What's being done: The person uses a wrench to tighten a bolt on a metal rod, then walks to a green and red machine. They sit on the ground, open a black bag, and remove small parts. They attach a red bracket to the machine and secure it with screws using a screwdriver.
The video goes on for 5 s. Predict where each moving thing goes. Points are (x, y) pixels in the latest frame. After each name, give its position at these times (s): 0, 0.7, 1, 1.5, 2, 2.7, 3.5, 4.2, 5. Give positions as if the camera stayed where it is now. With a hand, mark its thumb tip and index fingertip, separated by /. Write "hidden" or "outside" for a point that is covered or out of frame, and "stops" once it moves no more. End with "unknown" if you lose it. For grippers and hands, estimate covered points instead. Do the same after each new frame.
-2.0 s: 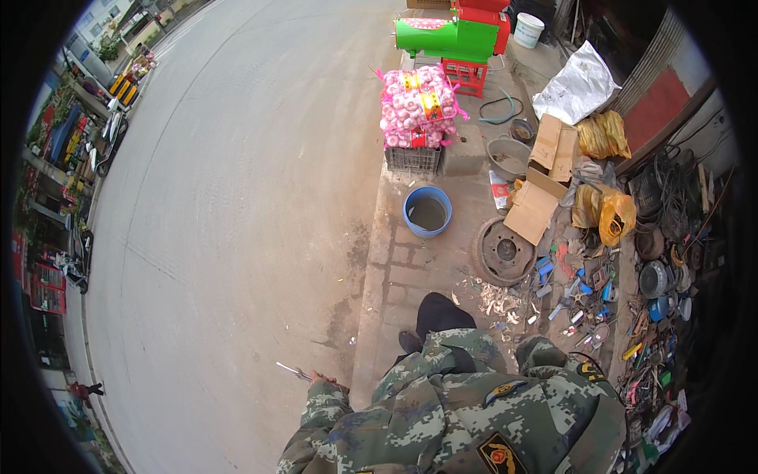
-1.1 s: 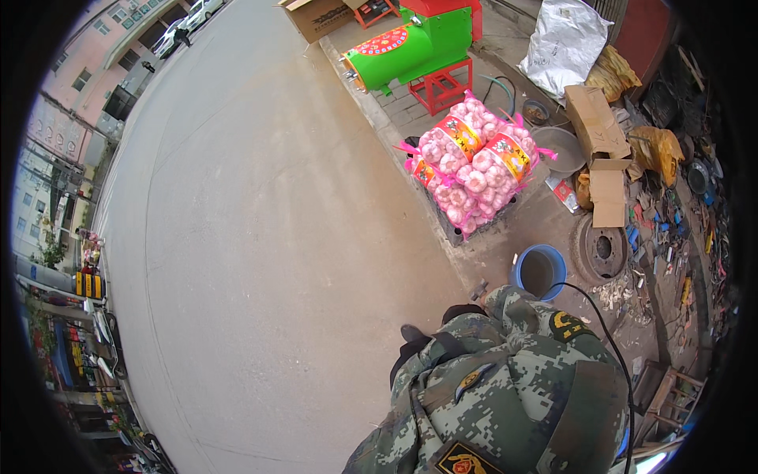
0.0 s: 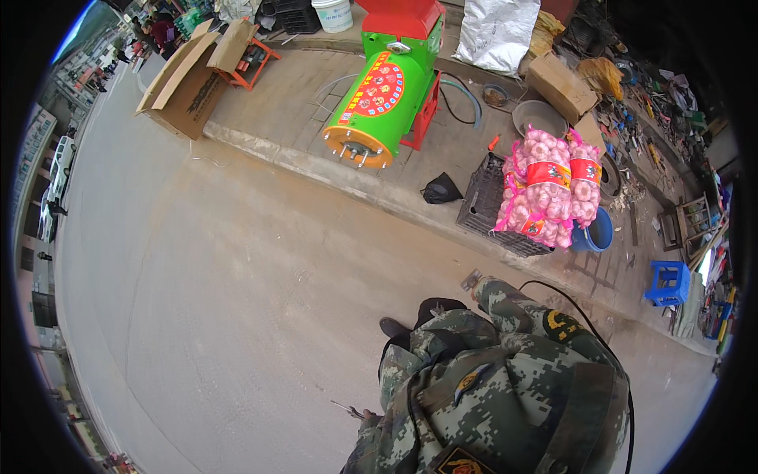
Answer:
steel hammer with wooden handle: (473, 282) (403, 266) (374, 251) (319, 198) (269, 149) (255, 91) (290, 102) (325, 134) (317, 127)
bunch of wrenches and a screwdriver: (354, 412) (245, 313) (220, 263) (215, 114) (256, 39) (326, 6) (338, 30) (355, 101) hidden
left hand: (357, 401)/(367, 405) (254, 305)/(261, 315) (230, 257)/(233, 268) (223, 121)/(220, 128) (261, 52)/(255, 56) (321, 19)/(322, 20) (338, 31)/(343, 30) (356, 96)/(361, 99) (338, 111)/(341, 115)
right hand: (475, 299)/(478, 295) (402, 284)/(407, 278) (367, 263)/(372, 260) (299, 208)/(308, 212) (258, 155)/(266, 164) (254, 89)/(256, 99) (285, 98)/(286, 103) (316, 134)/(316, 141) (322, 178)/(316, 187)

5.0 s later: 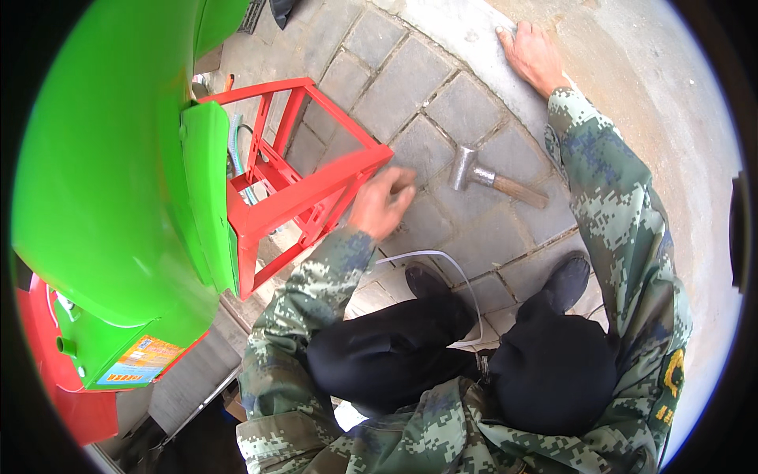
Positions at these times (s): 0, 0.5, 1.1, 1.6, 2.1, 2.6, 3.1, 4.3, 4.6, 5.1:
black drawstring bag: (282, 9) (282, 9) outside outside (380, 120) (369, 158) (362, 182) (392, 175) (394, 173) (387, 167)
left hand: (406, 189)/(406, 175) (365, 37)/(354, 37) outside outside (356, 117)/(360, 111) (356, 135)/(368, 144) (374, 196)/(377, 168) (387, 168)/(388, 147) (384, 164)/(389, 146) (376, 152)/(377, 141)
right hand: (502, 32)/(523, 30) (493, 46)/(513, 42) (481, 52)/(507, 50) (480, 50)/(504, 47) (457, 21)/(460, 30) (381, 165)/(377, 141) (384, 189)/(384, 177) (385, 161)/(375, 155) (392, 153)/(388, 134) (387, 154)/(387, 141)

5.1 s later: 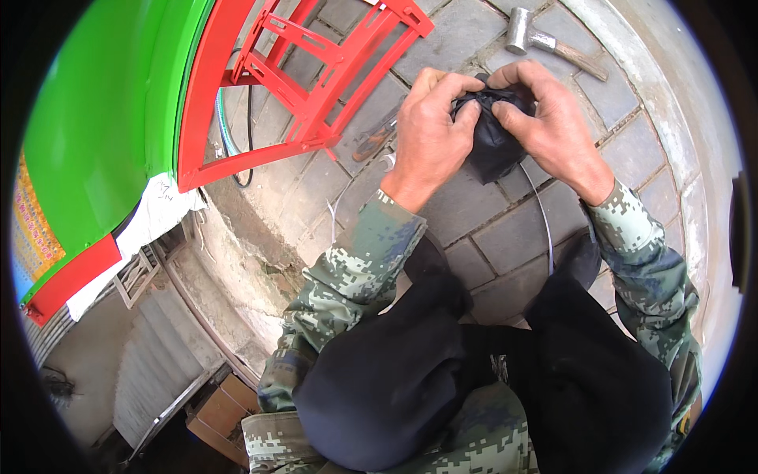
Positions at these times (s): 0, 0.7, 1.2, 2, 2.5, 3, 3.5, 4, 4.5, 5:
black drawstring bag: (493, 134) (486, 131) (481, 124) (474, 126) (473, 116) (482, 111) (474, 109) (473, 107) (472, 112) (493, 109)
left hand: (473, 107)/(476, 86) (455, 77)/(464, 88) (459, 101)/(458, 93) (475, 110)/(464, 92) (461, 111)/(456, 95) (463, 113)/(461, 100) (460, 108)/(458, 97) (460, 101)/(454, 85) (459, 102)/(454, 94) (474, 100)/(469, 92)
right hand: (503, 107)/(500, 83) (489, 110)/(483, 80) (490, 103)/(487, 94) (481, 102)/(471, 87) (487, 94)/(476, 82) (489, 102)/(483, 88) (488, 91)/(483, 78) (483, 87)/(483, 82) (482, 96)/(484, 88) (501, 103)/(502, 95)

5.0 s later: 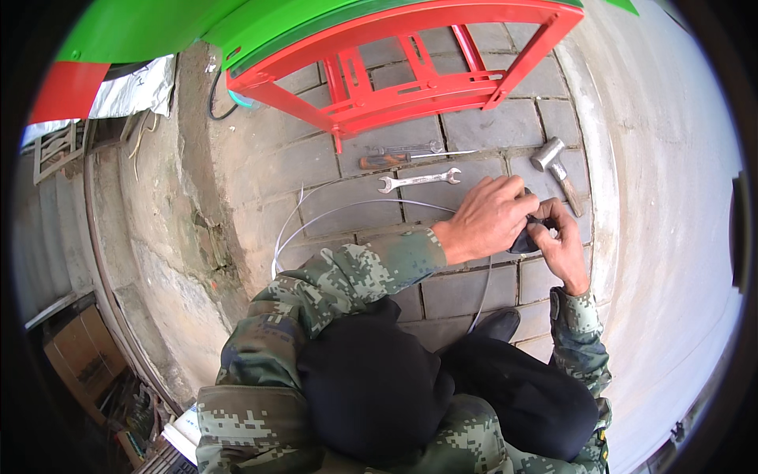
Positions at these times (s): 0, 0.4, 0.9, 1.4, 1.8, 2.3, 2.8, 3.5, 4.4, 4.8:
black drawstring bag: (528, 229) (537, 230) (534, 232) (521, 239) (514, 228) (514, 221) (510, 221) (508, 231) (527, 234) (532, 245)
left hand: (523, 217)/(525, 211) (530, 218)/(530, 207) (527, 224)/(530, 212) (533, 235)/(523, 228) (517, 195)/(506, 201) (500, 161)/(502, 173) (513, 174)/(499, 173) (496, 221)/(489, 204) (512, 214)/(523, 197) (499, 271)/(513, 270)
right hand: (533, 226)/(536, 221) (548, 221)/(549, 216) (550, 223)/(552, 216) (549, 212)/(546, 200) (560, 193)/(547, 191) (527, 226)/(544, 207) (519, 220)/(528, 206) (527, 245)/(527, 229) (552, 240)/(550, 228) (558, 259)/(558, 254)

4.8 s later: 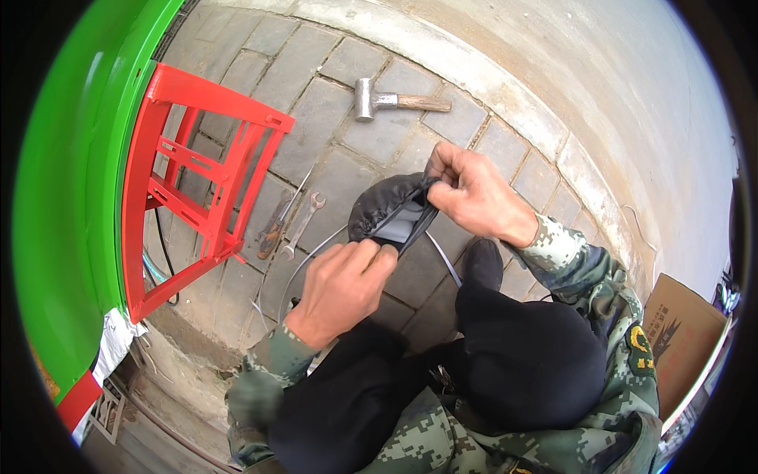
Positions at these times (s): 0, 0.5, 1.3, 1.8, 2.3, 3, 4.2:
black drawstring bag: (391, 212) (393, 207) (393, 199) (415, 207) (422, 208) (408, 237) (403, 227)
folded white paper: (399, 223) (392, 211) hidden hidden hidden (338, 212) (216, 326)
left hand: (383, 263)/(390, 253) (378, 255)/(376, 247) (401, 247)/(404, 235) (382, 234)/(362, 194) (403, 228)/(398, 192) (323, 255)/(323, 201) (223, 320)/(222, 309)
right hand: (434, 193)/(434, 185) (430, 186)/(429, 166) (414, 206)/(406, 184) (416, 209)/(411, 184) (415, 216)/(402, 197) (335, 203)/(334, 183) (400, 170)/(392, 148)

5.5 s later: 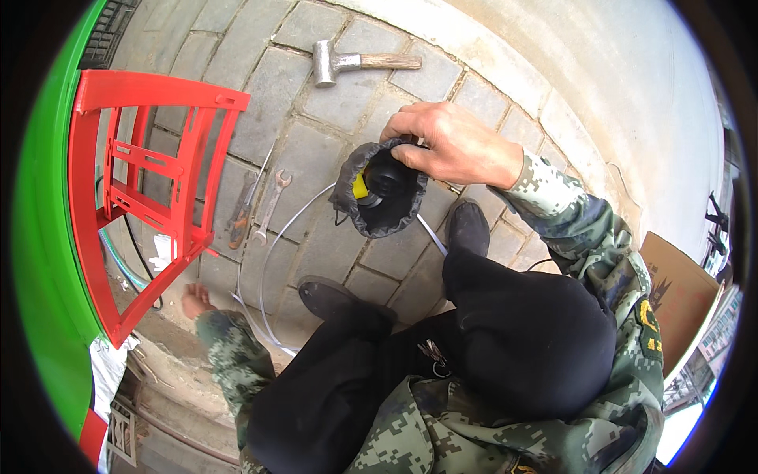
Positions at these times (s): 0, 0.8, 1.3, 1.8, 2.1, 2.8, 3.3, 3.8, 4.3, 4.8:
black drawstring bag: (380, 188) (392, 170) (383, 183) (378, 183) (376, 177) (389, 149) (379, 147) (372, 141) (362, 135) (360, 137)
left hand: (183, 284)/(186, 283) (384, 194)/(357, 150) (384, 198)/(387, 182) (365, 192)/(384, 194) (369, 181)/(384, 184) (378, 151)/(400, 151) (358, 167)/(380, 170) (364, 170)/(379, 188) (347, 159)/(385, 186) (349, 167)/(387, 202)
right hand: (405, 151)/(396, 137) (391, 138)/(376, 143) (390, 143)/(376, 161) (392, 146)/(387, 168) (396, 142)/(383, 166) (421, 109)/(397, 128) (402, 147)/(395, 157) (409, 161)/(409, 170) (424, 127)/(409, 114) (433, 126)/(417, 126)

